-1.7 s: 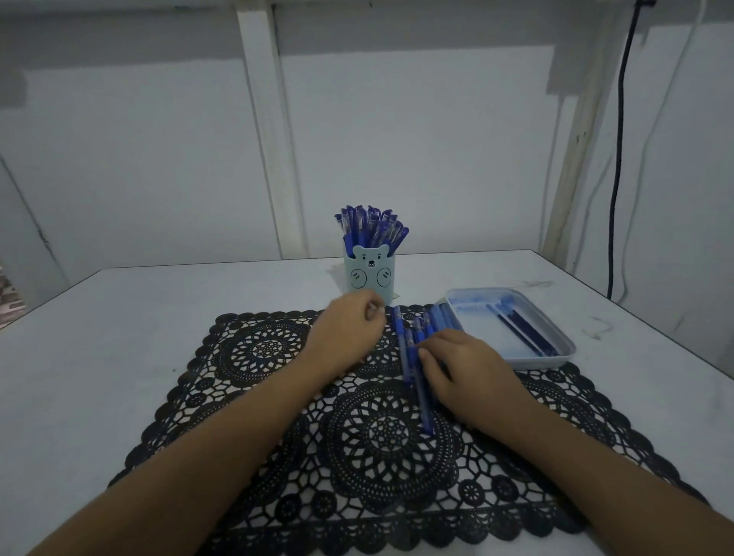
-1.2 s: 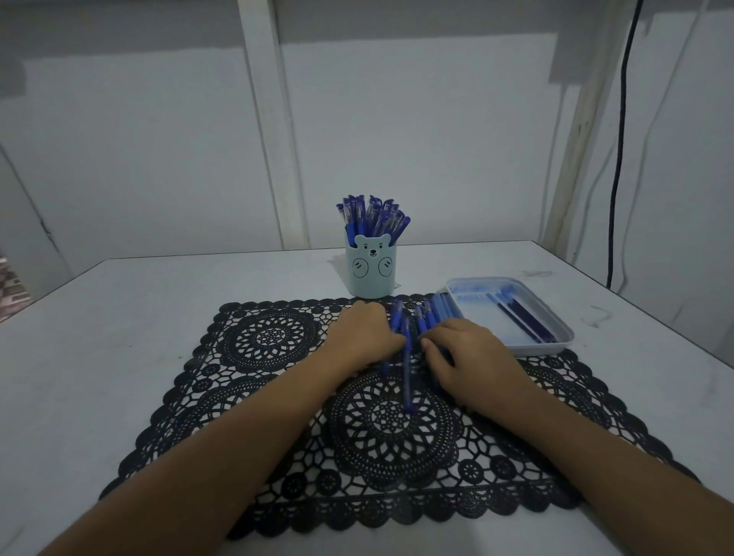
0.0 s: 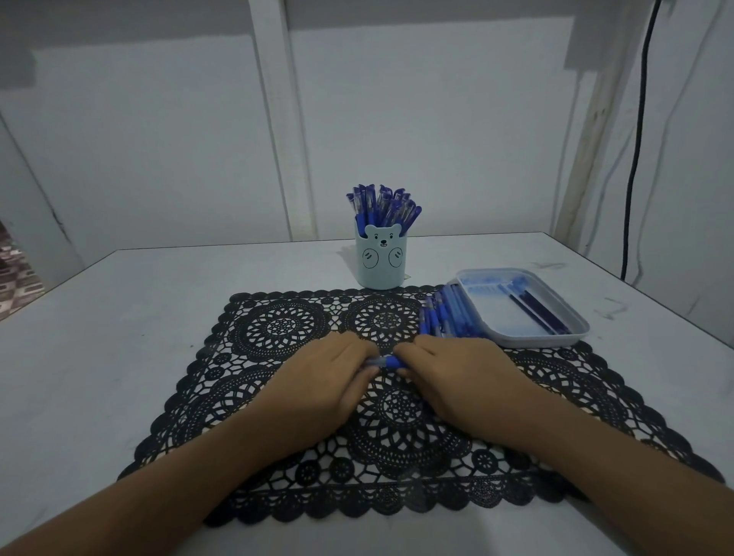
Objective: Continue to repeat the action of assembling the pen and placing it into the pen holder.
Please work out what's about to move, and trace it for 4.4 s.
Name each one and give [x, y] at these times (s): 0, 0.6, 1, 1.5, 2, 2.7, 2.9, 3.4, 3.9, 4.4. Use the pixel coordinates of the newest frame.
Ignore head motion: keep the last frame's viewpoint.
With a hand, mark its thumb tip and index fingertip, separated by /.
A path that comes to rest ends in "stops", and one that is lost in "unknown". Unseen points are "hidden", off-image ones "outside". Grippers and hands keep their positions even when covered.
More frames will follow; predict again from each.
blue gel pen: [374, 362] [346, 336] [351, 339] [369, 351] [370, 359] [368, 356] [369, 358] [359, 341] [357, 340] [369, 352]
clear blue pen cap: [396, 361] [396, 371] [396, 379] stops
small silver pen tip: hidden [394, 317] [402, 320] [416, 341] [414, 343] [421, 339] [419, 346] [442, 314] hidden hidden
left hand: [377, 367]/[380, 364] [348, 340]/[352, 340] [355, 348]/[359, 347] [365, 360]/[375, 354] [370, 361]/[379, 377] [368, 360]/[378, 365] [370, 362]/[378, 368] [356, 341]/[363, 356] [353, 344]/[360, 353] [365, 360]/[374, 364]
right hand: [403, 384]/[403, 374] [429, 326]/[414, 312] [387, 352]/[383, 338] [411, 328]/[427, 361] [407, 339]/[405, 349] [405, 342]/[411, 340] [411, 337]/[417, 352] [433, 317]/[430, 314] [385, 400]/[368, 389] [399, 338]/[395, 333]

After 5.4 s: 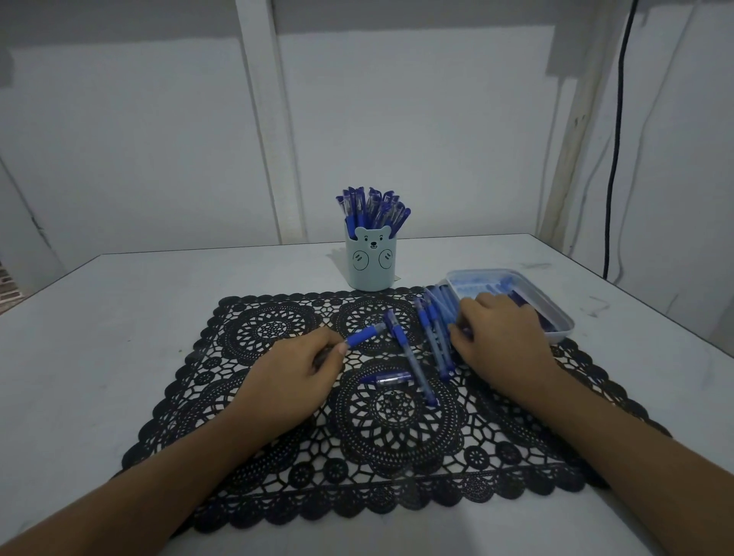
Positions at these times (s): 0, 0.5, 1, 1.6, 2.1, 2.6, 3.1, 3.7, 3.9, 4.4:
blue gel pen: [349, 342] [350, 343] [351, 344] [352, 343] [352, 342] [352, 343] [359, 350] [361, 353] [352, 340] [355, 344]
dark blue ink refill: [512, 305] [512, 304] [484, 266] [444, 299] [442, 299] [441, 300] [412, 330] hidden hidden hidden
left hand: [345, 345]/[350, 353] [345, 346]/[351, 356] [346, 346]/[353, 355] [347, 348]/[356, 356] [346, 347]/[354, 356] [348, 348]/[357, 359] [359, 360]/[364, 369] [357, 363]/[365, 369] [352, 347]/[356, 357] [351, 353]/[357, 362]
right hand: [450, 317]/[461, 319] [530, 303]/[538, 308] [507, 278]/[510, 284] [473, 267]/[463, 282] [478, 265]/[467, 280] [477, 267]/[466, 280] [427, 318]/[412, 320] [403, 331]/[396, 331] [407, 330]/[405, 341] [405, 340]/[399, 339]

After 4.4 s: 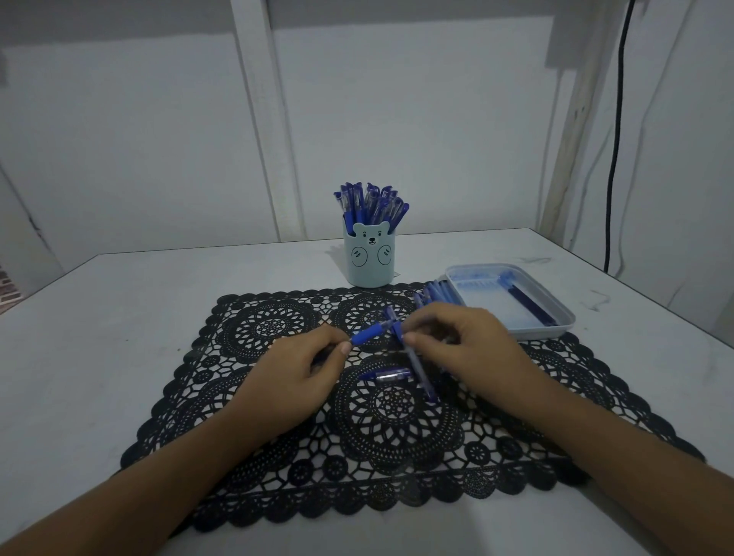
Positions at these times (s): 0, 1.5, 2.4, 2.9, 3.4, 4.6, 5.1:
blue gel pen: [353, 340] [364, 355] [352, 339] [357, 344] [354, 352] [350, 172] [349, 214]
clear blue pen cap: [389, 375] [389, 375] [404, 347] [413, 321] [395, 334] [343, 140] [346, 193]
small silver pen tip: hidden [407, 347] [393, 321] hidden hidden hidden hidden
left hand: [350, 350]/[356, 359] [359, 362]/[370, 363] [350, 349]/[358, 351] [355, 354]/[363, 353] [350, 358]/[351, 377] [352, 164]/[342, 127] [336, 205]/[339, 191]
right hand: [404, 336]/[398, 335] [401, 333]/[410, 358] [398, 349]/[396, 343] [414, 322]/[403, 310] [399, 336]/[383, 318] [410, 337]/[394, 323] [407, 334]/[403, 334]

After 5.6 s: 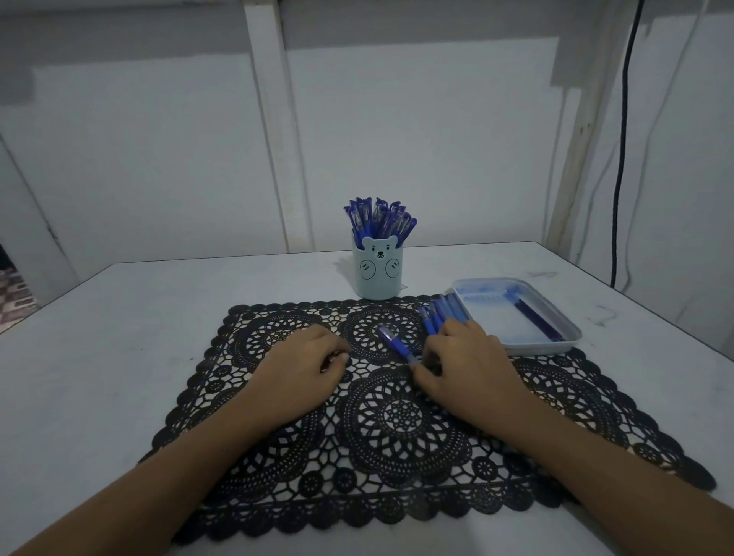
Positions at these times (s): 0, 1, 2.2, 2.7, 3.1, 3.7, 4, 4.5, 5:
blue gel pen: [414, 361] [372, 359] [358, 353] [373, 370] [376, 362] [374, 371] [378, 369] [386, 350] [374, 357]
clear blue pen cap: [389, 335] [400, 357] [417, 378] stops
left hand: [347, 350]/[355, 345] [380, 356]/[380, 353] [369, 357]/[371, 351] [377, 369]/[385, 368] [388, 374]/[389, 360] [382, 356]/[382, 396] [382, 360]/[385, 383] [394, 355]/[394, 356] [376, 355]/[388, 352]
right hand: [402, 354]/[419, 356] [395, 369]/[397, 353] [411, 330]/[402, 334] [401, 355]/[412, 368] [409, 345]/[418, 378] [393, 348]/[412, 377] [388, 353]/[411, 377] [414, 326]/[434, 370] [408, 334]/[417, 368]

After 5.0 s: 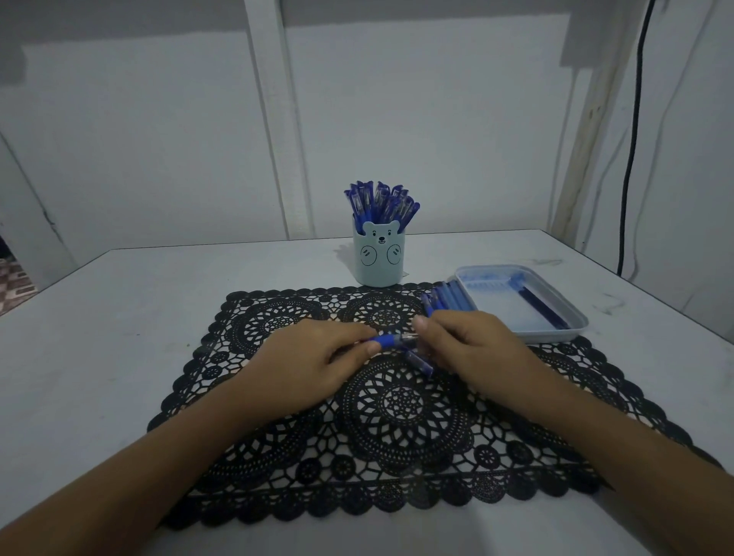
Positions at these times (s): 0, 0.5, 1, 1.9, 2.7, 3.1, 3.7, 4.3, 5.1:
blue gel pen: [374, 343] [372, 345] [371, 347] [352, 345] [363, 353] [338, 331] [342, 336] [343, 340] [344, 335]
small silver pen tip: [409, 338] [412, 343] [411, 344] [428, 357] hidden hidden hidden hidden hidden
dark blue ink refill: hidden hidden hidden [537, 306] [537, 306] hidden hidden [519, 301] [420, 316]
empty clear pen refill: hidden hidden hidden hidden [402, 349] [474, 273] hidden hidden hidden
left hand: [377, 341]/[389, 339] [379, 345]/[387, 343] [379, 348]/[387, 342] [358, 344]/[366, 340] [375, 355]/[382, 349] [346, 327]/[352, 324] [348, 336]/[355, 332] [352, 339]/[356, 335] [353, 335]/[363, 325]
right hand: [409, 320]/[418, 354] [405, 321]/[413, 345] [405, 336]/[404, 340] [425, 360]/[399, 345] [399, 343]/[398, 346] [510, 271]/[511, 268] [490, 283]/[495, 293] [525, 317]/[529, 319] [453, 314]/[446, 316]

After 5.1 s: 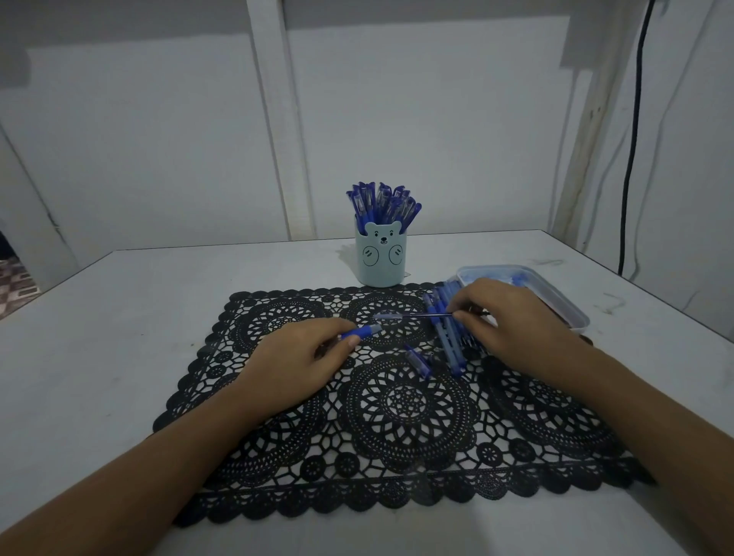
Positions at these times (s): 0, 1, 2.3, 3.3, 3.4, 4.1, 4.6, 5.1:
blue gel pen: [347, 334] [346, 328] [354, 340] [362, 346] stops
dark blue ink refill: [422, 315] [413, 318] [399, 335] hidden hidden hidden hidden hidden
left hand: [356, 334]/[366, 324] [353, 329]/[362, 322] [363, 340]/[371, 329] [370, 347]/[376, 334] [376, 352]/[380, 340] stops
right hand: [455, 313]/[448, 315] [455, 318]/[447, 317] [440, 337]/[411, 324] [400, 332]/[399, 349] [402, 326]/[407, 363] [396, 341]/[402, 357] [398, 339]/[407, 360] [394, 342]/[401, 354]

